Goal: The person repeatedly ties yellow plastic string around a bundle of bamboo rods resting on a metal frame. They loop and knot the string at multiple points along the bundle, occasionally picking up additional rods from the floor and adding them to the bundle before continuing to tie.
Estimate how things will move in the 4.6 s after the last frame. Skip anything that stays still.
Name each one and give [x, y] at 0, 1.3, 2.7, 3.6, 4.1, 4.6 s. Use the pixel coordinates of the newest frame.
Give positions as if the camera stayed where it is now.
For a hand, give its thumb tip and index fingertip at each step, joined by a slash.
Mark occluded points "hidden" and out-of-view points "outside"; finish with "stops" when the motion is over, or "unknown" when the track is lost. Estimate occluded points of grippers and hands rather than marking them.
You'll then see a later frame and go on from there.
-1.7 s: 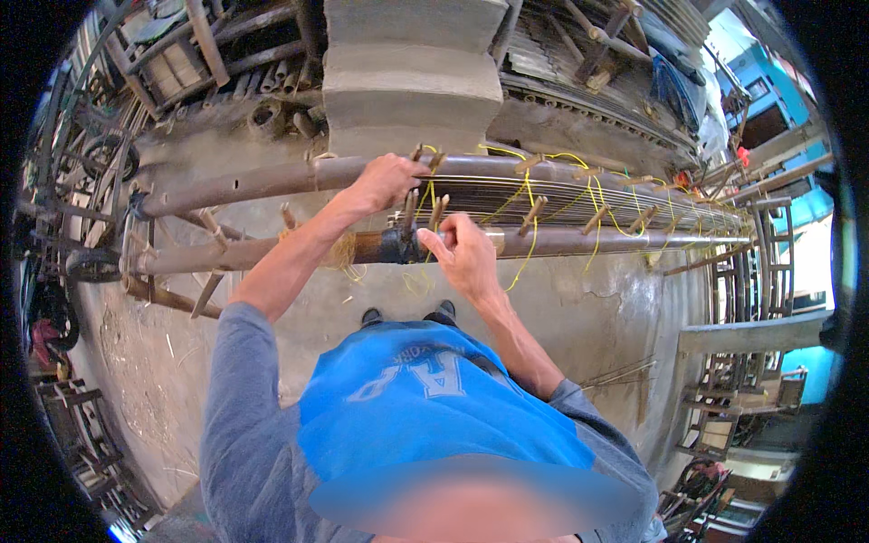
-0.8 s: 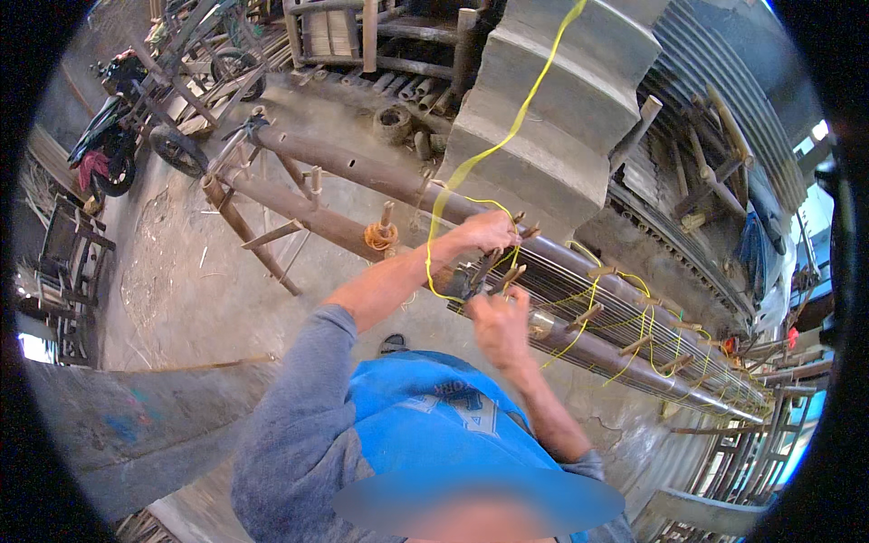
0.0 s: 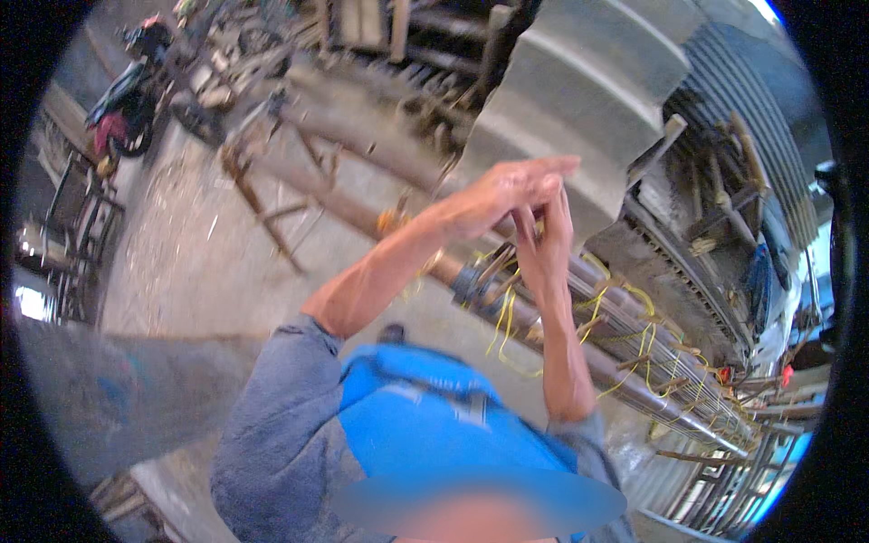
thin bamboo rod: hidden [515, 506] [642, 541] [694, 367] [682, 358] [682, 342]
left hand: [545, 173]/[557, 159] [622, 417]/[646, 413] [610, 428]/[641, 415] [649, 323]/[641, 319] [636, 303]/[626, 300] [638, 271]/[625, 269]
right hand: [525, 210]/[529, 196] [496, 458]/[495, 452] [637, 534]/[637, 532] [731, 403]/[729, 401] [716, 394]/[714, 392] [717, 380]/[712, 379]

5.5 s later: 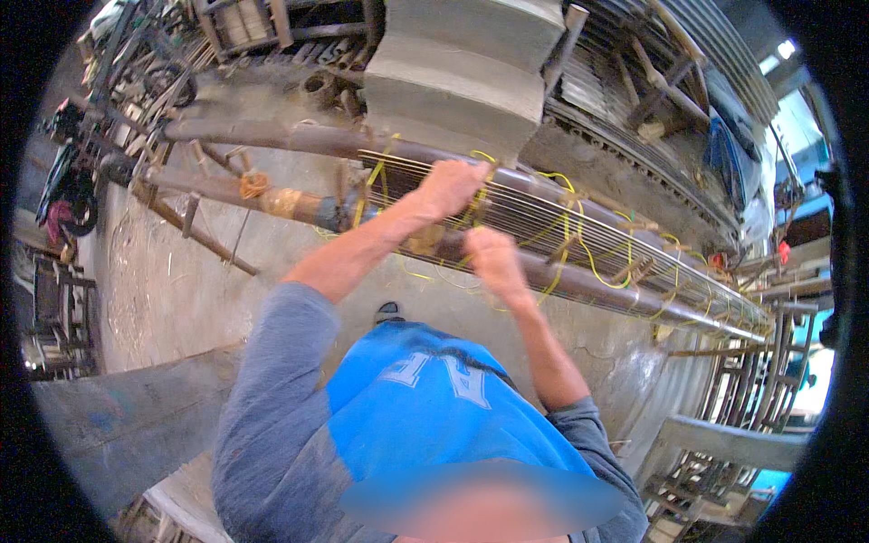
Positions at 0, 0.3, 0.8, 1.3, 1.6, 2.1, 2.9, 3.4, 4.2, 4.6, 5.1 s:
yellow plastic string: [479, 204] [417, 185] [484, 193] [494, 198] stops
yellow plastic string: [565, 231] [565, 231] [565, 231] [565, 231] [490, 172] [550, 215] [567, 225] stops
yellow plastic string: [604, 271] [604, 271] [604, 271] [604, 271] [604, 271] [604, 271] [641, 202] [633, 261] [652, 234] [657, 240] [667, 232]
thin bamboo rod: [523, 198] [551, 216] stops
left hand: [476, 185]/[477, 173] [484, 187]/[479, 182] [501, 140]/[493, 151] [557, 169]/[547, 161] [545, 200]/[534, 206] [558, 166]/[541, 169] [605, 229]/[595, 235] [642, 198]/[629, 210] [669, 157]/[662, 165] [718, 200]/[701, 196] [727, 161]/[730, 168]
right hand: [473, 224]/[479, 242] [482, 83]/[496, 101] [431, 263]/[437, 262] [569, 224]/[571, 229] [549, 153]/[557, 168] [527, 291]/[527, 282] [634, 157]/[625, 173] [565, 333]/[563, 323] [546, 331]/[550, 336] [541, 326]/[545, 335] [534, 317]/[534, 317]

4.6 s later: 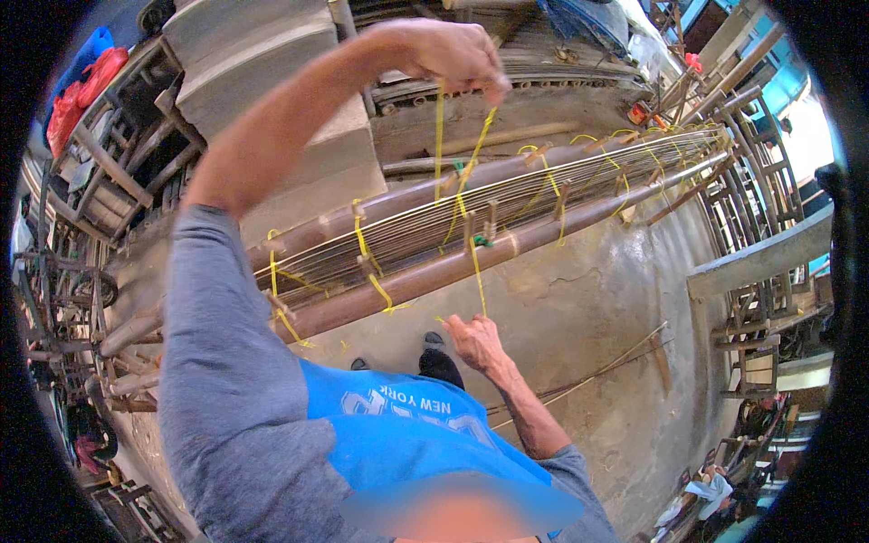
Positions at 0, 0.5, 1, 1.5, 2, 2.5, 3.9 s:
yellow plastic string: [208, 314] [208, 314] [208, 314] [208, 314] [210, 325] [167, 312] [260, 290]
yellow plastic string: [464, 190] [466, 174] [440, 223] [452, 218] stops
yellow plastic string: [554, 187] [554, 187] [554, 187] [554, 187] [554, 187] [554, 187] [501, 139]
left hand: [505, 87]/[484, 101] [487, 34]/[504, 37] [407, 162]/[404, 163] [154, 186]/[162, 208] [231, 295]/[234, 287] [230, 281]/[233, 285] [525, 171]/[516, 179]
right hand: [446, 327]/[457, 332] [441, 319]/[444, 317] [447, 328]/[455, 330] [292, 370]/[289, 356] [175, 276]/[188, 290] [202, 366]/[206, 367] [498, 134]/[499, 138]

